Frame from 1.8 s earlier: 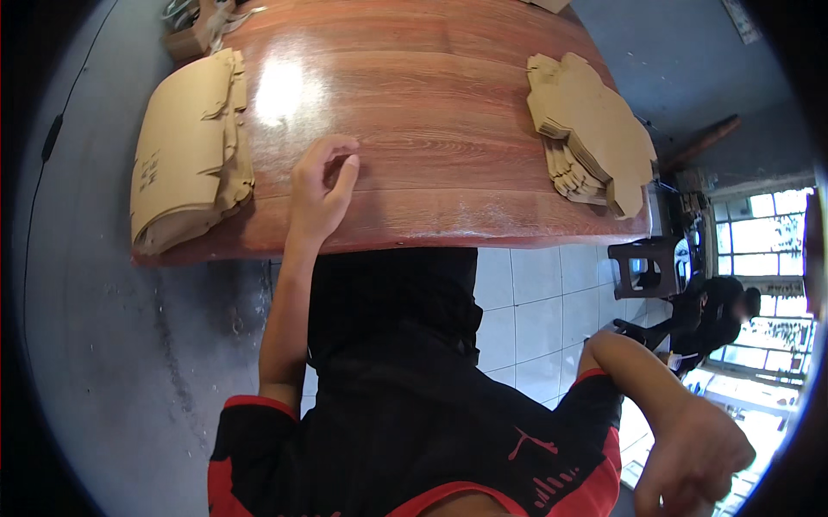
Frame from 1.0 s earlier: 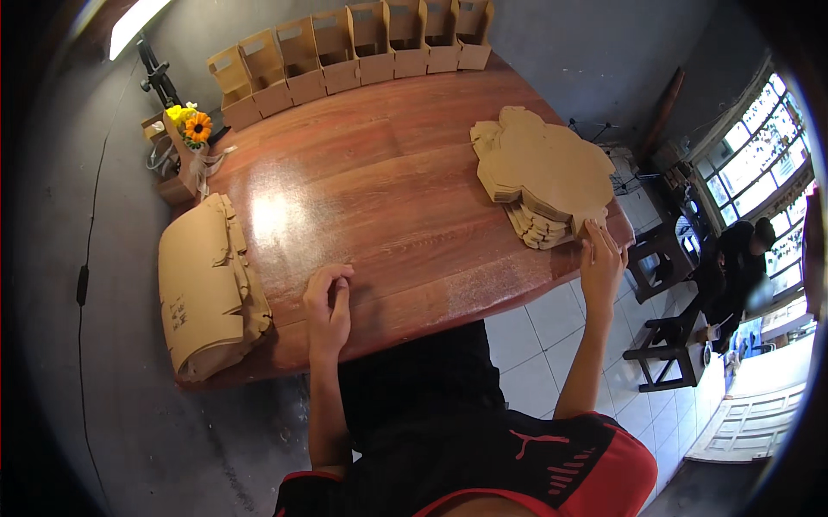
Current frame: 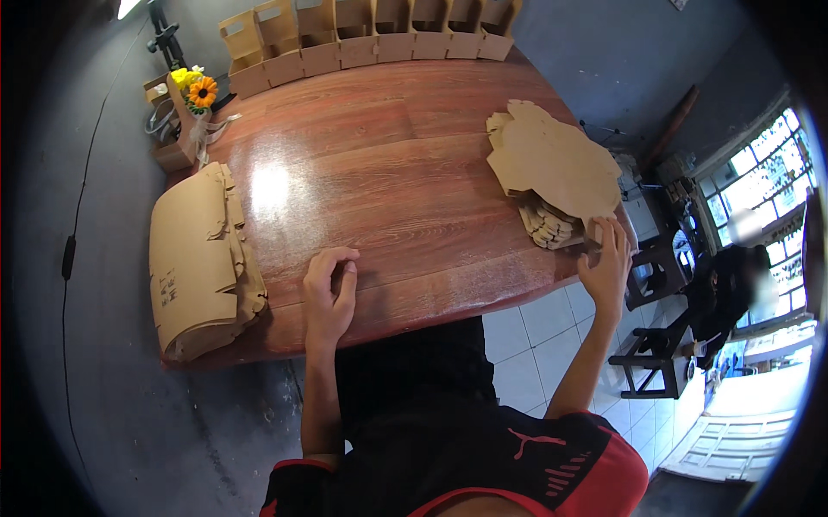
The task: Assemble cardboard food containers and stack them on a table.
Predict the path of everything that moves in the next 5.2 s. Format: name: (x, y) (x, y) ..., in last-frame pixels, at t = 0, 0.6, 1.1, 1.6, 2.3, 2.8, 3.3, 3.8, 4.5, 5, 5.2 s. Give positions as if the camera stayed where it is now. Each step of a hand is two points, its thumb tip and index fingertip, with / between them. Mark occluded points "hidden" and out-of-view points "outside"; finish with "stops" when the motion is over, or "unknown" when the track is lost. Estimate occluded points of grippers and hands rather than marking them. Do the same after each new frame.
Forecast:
flat EAT ME cardboard sheet: (194, 258) (194, 258) (194, 258) (189, 238) (188, 232) (180, 217) (192, 234) (200, 253) (203, 278) (168, 287) (215, 186)
bundle of curved cardboard sheets: (198, 269) (198, 269) (198, 269) (193, 247) (193, 241) (185, 225) (193, 243) (203, 263) (196, 285) (190, 311) (190, 311)
left hand: (349, 265)/(353, 257) (347, 266)/(351, 257) (251, 316)/(196, 288) (223, 294)/(186, 261) (200, 300)/(193, 263) (161, 279)/(158, 249) (213, 299)/(189, 261) (164, 287)/(155, 289) (238, 376)/(200, 330) (137, 416)/(127, 408) (191, 357)/(187, 341)
right hand: (594, 254)/(601, 222) (589, 247)/(602, 217) (596, 239)/(607, 210) (590, 242)/(605, 216) (591, 246)/(611, 221) (256, 260)/(249, 252) (217, 245)/(227, 253) (224, 284)/(252, 286) (264, 321)/(285, 307) (337, 308)/(328, 265) (358, 289)/(355, 208)

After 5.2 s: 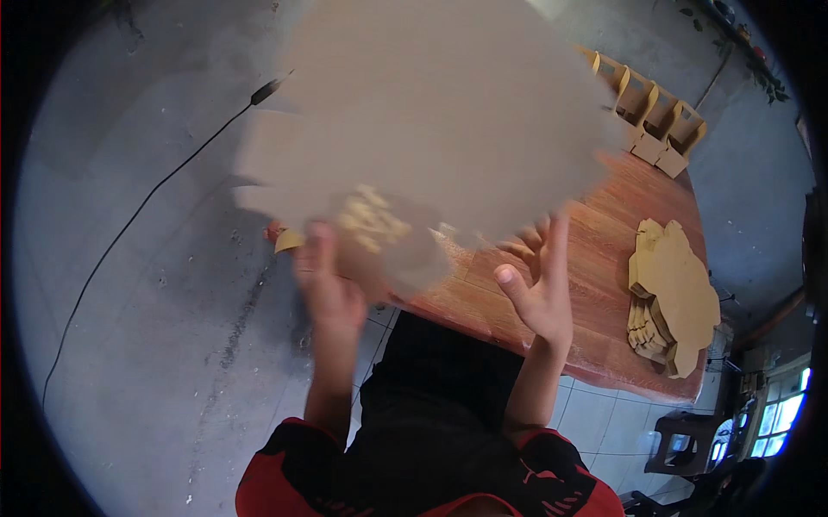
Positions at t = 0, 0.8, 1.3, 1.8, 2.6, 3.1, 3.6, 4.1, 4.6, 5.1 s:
flat EAT ME cardboard sheet: (427, 136) (365, 165) (422, 246) (477, 280) (582, 227) stops
flat EAT ME cardboard sheet: (345, 218) (345, 218) (345, 218) (345, 218) (347, 185) (297, 160) (351, 194) (352, 191) (347, 190) (346, 163)
left hand: (323, 234)/(325, 223) (288, 227)/(244, 196) (336, 248)/(306, 200) (398, 286)/(401, 229) (309, 230)/(311, 208) (281, 193)/(277, 203) (329, 251)/(338, 222) (346, 261)/(339, 218) (337, 252)/(339, 232) (301, 207)/(306, 192)
right hand: (498, 277)/(529, 219) (551, 280)/(563, 257) (552, 289)/(602, 260) (549, 310)/(568, 275) (622, 307)/(637, 295) (624, 307)/(637, 295) (619, 303)/(633, 292) stops

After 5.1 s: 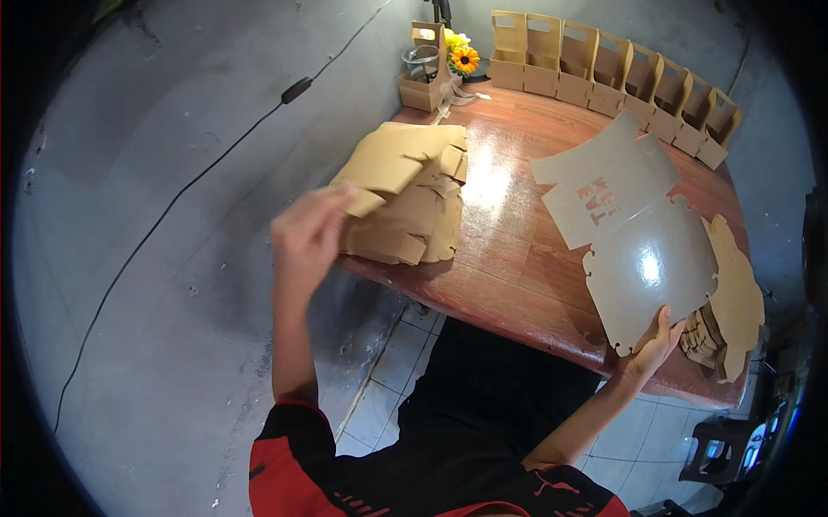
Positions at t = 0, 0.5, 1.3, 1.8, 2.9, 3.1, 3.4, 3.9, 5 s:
stack of creased cardboard box blanks: (442, 222) (442, 222) (442, 222) (442, 222) (442, 222) (442, 222) (442, 222) (442, 222) (508, 219)
flat EAT ME cardboard sheet: (630, 229) (629, 234) (615, 221) (476, 237) (391, 192) (388, 193) (389, 189) hidden hidden
flat EAT ME cardboard sheet: (388, 162) (311, 184) (397, 183) (420, 145) hidden hidden hidden hidden hidden
bundle of curved cardboard sheets: (395, 220) (395, 220) (395, 220) (395, 220) (395, 220) (395, 220) (374, 194) (376, 142) (686, 197)
left hand: (342, 210)/(346, 194) (177, 205)/(180, 216) (395, 262)/(397, 237) (416, 253)/(418, 215) (314, 251)/(313, 255) (333, 248)/(347, 270) (348, 235)/(354, 246) (436, 197)/(429, 197) (479, 199)/(450, 175)
right hand: (667, 306)/(682, 294) (669, 307)/(679, 298) (653, 299)/(672, 289) (573, 290)/(597, 260) (418, 284)/(417, 245) (417, 286)/(410, 251) (410, 279)/(408, 244) (436, 200)/(436, 157) (690, 285)/(708, 282)

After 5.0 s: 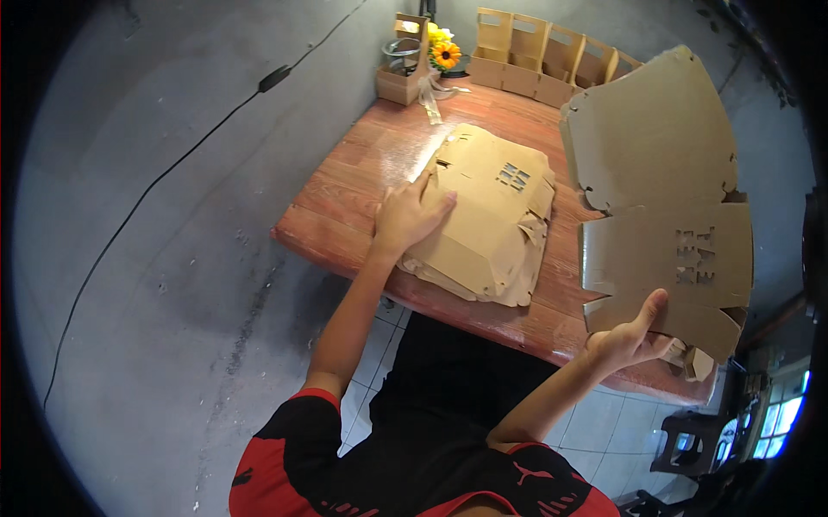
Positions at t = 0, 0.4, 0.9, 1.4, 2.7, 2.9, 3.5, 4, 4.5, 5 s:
stack of flower-shaped cardboard blanks: (696, 362) (696, 362) (696, 362) (696, 362) (715, 282) (744, 243) (543, 198) (383, 77) (397, 138) (365, 163)
stack of creased cardboard box blanks: (481, 217) (512, 227) stops
bundle of curved cardboard sheets: (662, 207) (555, 192) (345, 183) (364, 167) (302, 209) stops
creased EAT ME food box blank: (481, 207) (533, 217) stops
left hand: (454, 197)/(425, 171) (454, 190)/(438, 168) (304, 225)/(304, 215) (302, 194)/(310, 188) (377, 241)/(390, 229) (498, 367)/(521, 354) (341, 201)/(397, 186) (350, 192)/(423, 164) (342, 183)/(365, 163) (321, 168)/(326, 161)
right hand: (663, 292)/(680, 288) (541, 264)/(581, 240) (329, 236)/(327, 202) (442, 323)/(439, 285) (735, 335)/(740, 319) (782, 287)/(788, 266) (680, 199)/(687, 177) (486, 24)/outside (413, 264)/(415, 211) (371, 216)/(412, 203)

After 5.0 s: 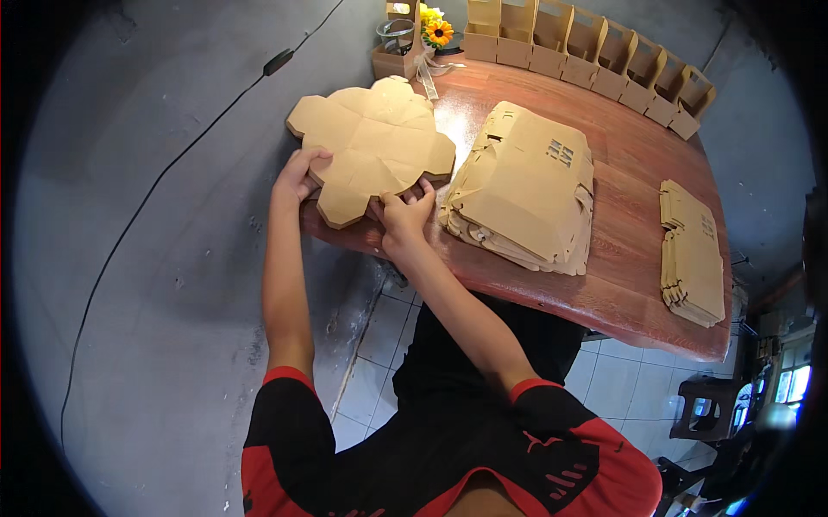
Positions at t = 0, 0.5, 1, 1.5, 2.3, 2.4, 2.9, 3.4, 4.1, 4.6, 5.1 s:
stack of creased cardboard box blanks: (524, 187) (524, 187) (522, 184) (538, 188) (556, 207) (555, 208) (548, 213) (553, 216) (615, 152) (605, 152) (648, 157)
creased EAT ME food box blank: (528, 178) (528, 178) (529, 174) (554, 175) (570, 206) (569, 208) (559, 206) (564, 212) (616, 179) (611, 162) (654, 162)
left hand: (326, 150)/(329, 144) (325, 151)/(305, 143) (398, 182)/(390, 167) (483, 225)/(470, 200) (500, 193)/(487, 192) (510, 185)/(495, 182) (525, 161)/(517, 172) (540, 176)/(518, 161) (565, 188)/(556, 121) (563, 177)/(546, 125) (621, 135)/(603, 139)
right hand: (379, 192)/(418, 176) (450, 252)/(456, 219) (540, 252)/(547, 210) (604, 240)/(593, 221) (605, 241)/(614, 221) (604, 235)/(615, 211) (589, 222)/(599, 197) (592, 232)/(605, 206) (640, 225)/(664, 191) (635, 205)/(653, 189) (682, 176)/(692, 170)

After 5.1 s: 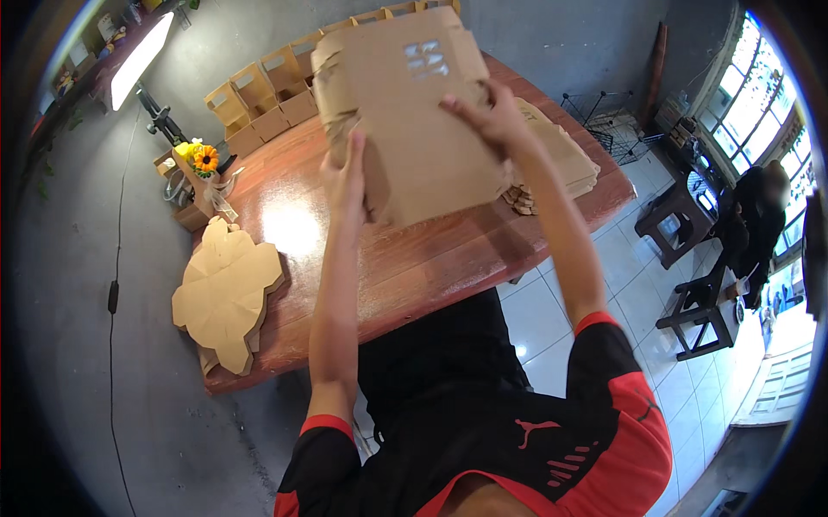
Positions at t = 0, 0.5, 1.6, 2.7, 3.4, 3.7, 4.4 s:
stack of creased cardboard box blanks: (411, 119) (535, 150) (543, 141) stops
creased EAT ME food box blank: (417, 119) (543, 145) (550, 128) (546, 70) (355, 261) (354, 254) (375, 251)
left hand: (361, 133)/(363, 142) (526, 146)/(516, 155) (436, 197)/(434, 180) (310, 305)/(287, 287) (361, 320)/(357, 301) (382, 305)/(380, 292) (410, 282)/(408, 272)
right hand: (446, 107)/(460, 89) (551, 126)/(560, 139) (595, 202)/(596, 154) (625, 104)/(628, 93) (429, 249)/(446, 207) (415, 293)/(413, 241) (423, 272)/(418, 264)

